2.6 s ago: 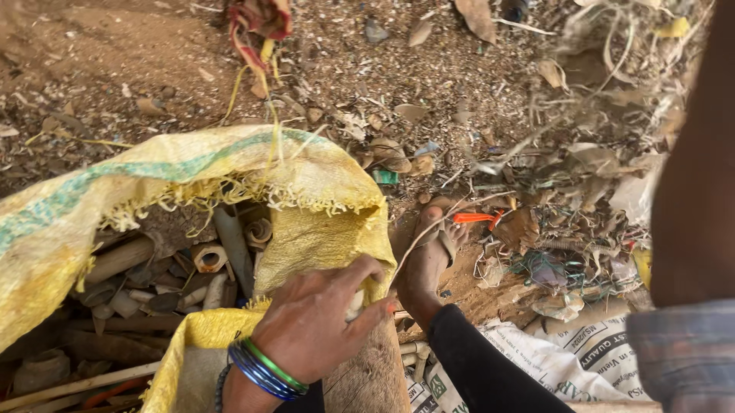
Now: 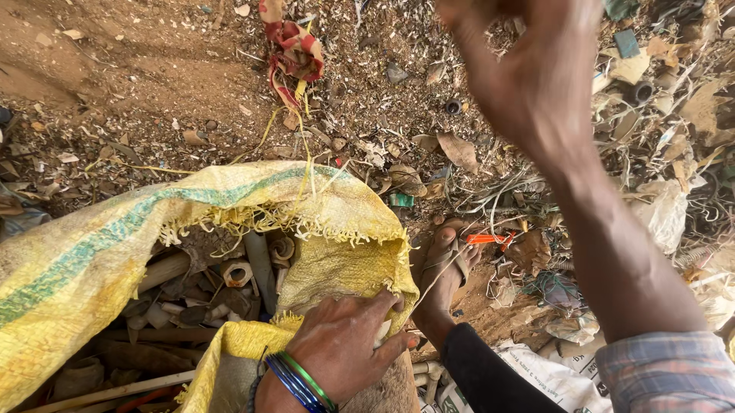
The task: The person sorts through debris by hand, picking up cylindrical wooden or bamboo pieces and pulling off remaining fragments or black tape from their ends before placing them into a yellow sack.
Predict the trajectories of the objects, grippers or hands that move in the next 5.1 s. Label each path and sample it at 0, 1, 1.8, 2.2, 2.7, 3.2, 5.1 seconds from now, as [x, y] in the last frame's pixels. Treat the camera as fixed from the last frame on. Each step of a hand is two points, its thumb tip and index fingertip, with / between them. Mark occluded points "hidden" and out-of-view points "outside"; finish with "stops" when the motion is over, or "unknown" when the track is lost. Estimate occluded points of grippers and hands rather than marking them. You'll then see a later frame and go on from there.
yellow woven sack: [207, 281] [207, 288] [204, 274] [206, 267] [218, 257] [193, 245] [190, 257]
red and tan cloth scrap: [293, 52] [293, 52] [247, 39] hidden hidden hidden hidden
small dark blue ring cap: [452, 108] [410, 160] hidden hidden hidden hidden hidden
white threaded pipe fitting: [381, 332] [377, 325] [367, 345] [356, 326] [336, 325] [321, 309] [317, 309]
left hand: [407, 342]/[390, 304] [405, 328]/[386, 301] [401, 375]/[380, 331] [393, 348]/[377, 305] [376, 343]/[355, 312] [364, 319]/[344, 292] [352, 307]/[326, 289]
right hand: [445, 5]/outside [413, 173]/[411, 154] [270, 86]/[206, 47] [478, 196]/[427, 176] [551, 15]/outside [547, 184]/[558, 164] [586, 9]/[582, 1]

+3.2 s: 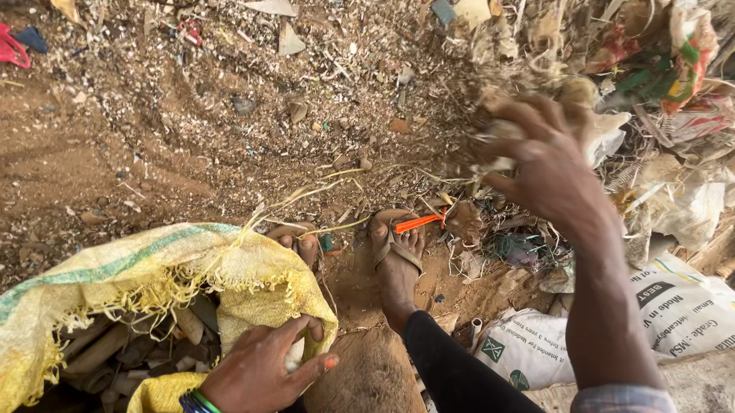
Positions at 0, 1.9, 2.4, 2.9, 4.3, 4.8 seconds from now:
yellow woven sack: [167, 315] [174, 326] [186, 327] [185, 323] [191, 318] [178, 326]
white threaded pipe fitting: [294, 352] [298, 352] [304, 349] [316, 350] stops
left hand: [333, 354]/[320, 331] [327, 344]/[310, 332] [333, 343]/[314, 325] [344, 349]/[329, 307] [350, 345]/[337, 307] [346, 351]/[335, 318]
right hand: [479, 187]/[482, 166] [459, 29]/[454, 24] [566, 33]/[573, 28] unknown

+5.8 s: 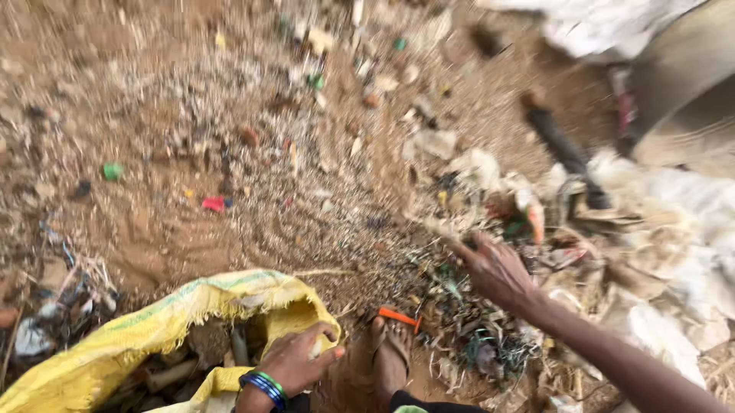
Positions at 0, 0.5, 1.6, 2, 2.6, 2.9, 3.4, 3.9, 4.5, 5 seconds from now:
yellow woven sack: [184, 344] outside stops
white threaded pipe fitting: hidden hidden [423, 173] [405, 186] [386, 171] [392, 154] [402, 146] [397, 157] [278, 151] [304, 157]
short dark wide pipe piece: [486, 40] outside stops
tan tube with black taped end: [439, 232] [582, 336] hidden hidden [392, 274] hidden hidden hidden hidden hidden
thin brown string: hidden hidden [426, 206] [408, 197] [396, 189] [408, 180] hidden hidden [359, 212] [550, 191]
left hand: [344, 350]/[332, 338] [360, 353]/[360, 345] [451, 161]/[441, 146] [405, 149]/[400, 139] [392, 135]/[379, 123] [422, 130]/[392, 115] [445, 133]/[419, 127] [431, 146]/[411, 124] [254, 77]/[246, 80] [283, 85]/[258, 86]
right hand: [474, 256]/[454, 236] [598, 311]/[601, 298] [434, 185]/[430, 178] [444, 179]/[456, 159] [434, 173]/[427, 169] [414, 195]/[404, 195] [451, 161]/[436, 175] [426, 178]/[431, 205] [409, 230]/[437, 254] [591, 159]/[616, 175]

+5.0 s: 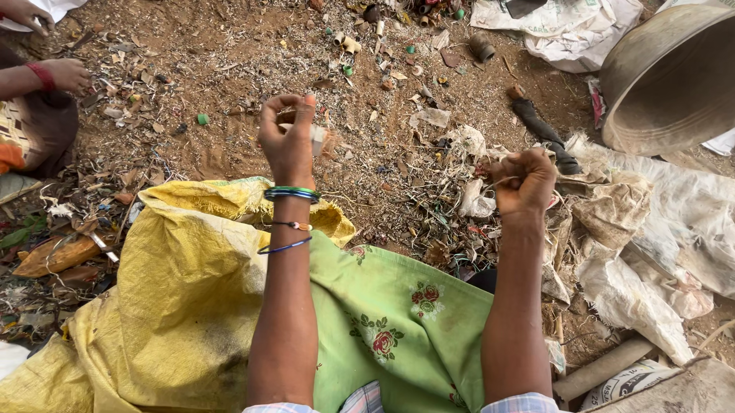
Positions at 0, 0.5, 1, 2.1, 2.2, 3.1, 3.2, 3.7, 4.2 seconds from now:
white threaded pipe fitting: [315, 139] [359, 155] [354, 158] [302, 142] [301, 149] [320, 133] [335, 138] [379, 155] [383, 165]
thin brown string: [488, 186] [375, 166] [367, 170] [347, 168] [364, 155] hidden hidden hidden hidden
left hand: [306, 95]/[294, 99] [364, 117]/[361, 124] [356, 117]/[359, 134] [271, 118]/[300, 130] [279, 118]/[300, 128] [294, 109]/[303, 120] [313, 109]/[321, 120] [382, 127]/[372, 142] [385, 131]/[376, 145]
right hand: [511, 161]/[529, 171] [376, 192]/[379, 174] [371, 176]/[374, 201] [382, 182]/[391, 208] [413, 167]/[419, 194] [529, 181]/[534, 182] [525, 181]/[532, 183] [392, 177]/[398, 153] [409, 161]/[408, 156]

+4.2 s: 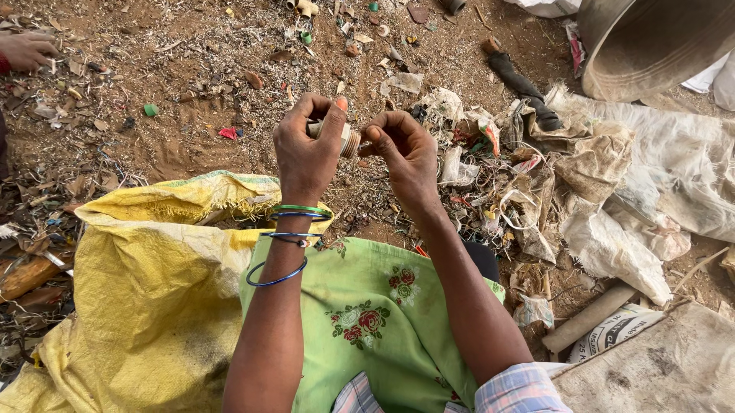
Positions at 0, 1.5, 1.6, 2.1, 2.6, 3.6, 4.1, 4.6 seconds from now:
yellow woven sack: [155, 293] [155, 293] [155, 293] [155, 293] [155, 293] [155, 333] [142, 275] [151, 273]
white threaded pipe fitting: [343, 140] [367, 130] [337, 121] [338, 115] [368, 118] hidden hidden hidden
left hand: [340, 102]/[334, 118] [340, 103]/[367, 136] [313, 96]/[355, 117] [320, 94]/[351, 119] [358, 114]/[375, 127] [233, 269]/[212, 248] [263, 216]/[257, 205] [324, 258]/[333, 233]
right hand: [371, 133]/[370, 128] [407, 127]/[403, 137] [435, 128]/[428, 137] [416, 109]/[421, 101] [392, 118]/[389, 126] [364, 134]/[367, 136] [336, 132]/[336, 131] [349, 141]/[351, 140]

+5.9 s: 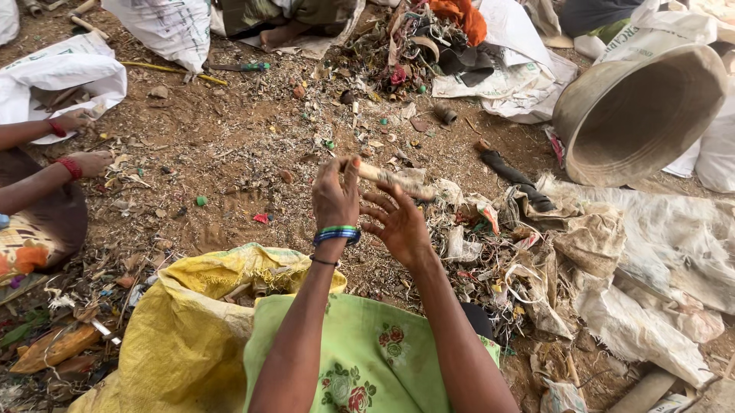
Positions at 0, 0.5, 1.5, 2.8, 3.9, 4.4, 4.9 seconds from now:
tan tube with black taped end: [390, 180] [391, 190] [367, 191] [389, 191] [445, 176] [401, 187] [385, 193]
torn piece of black tape: hidden [395, 144] [357, 158] [390, 149] [401, 193] [328, 152] hidden
left hand: [356, 161]/[352, 167] [358, 159]/[362, 151] [375, 164]/[362, 133] [378, 163]/[376, 156] [388, 186]/[393, 200] [337, 160]/[338, 172] [341, 166]/[337, 186]
right hand: [394, 193]/[378, 193] [372, 205]/[378, 216] [367, 209]/[375, 200] [370, 208]/[373, 210] [444, 192]/[448, 186] [385, 205]/[398, 209] [382, 203]/[388, 205]

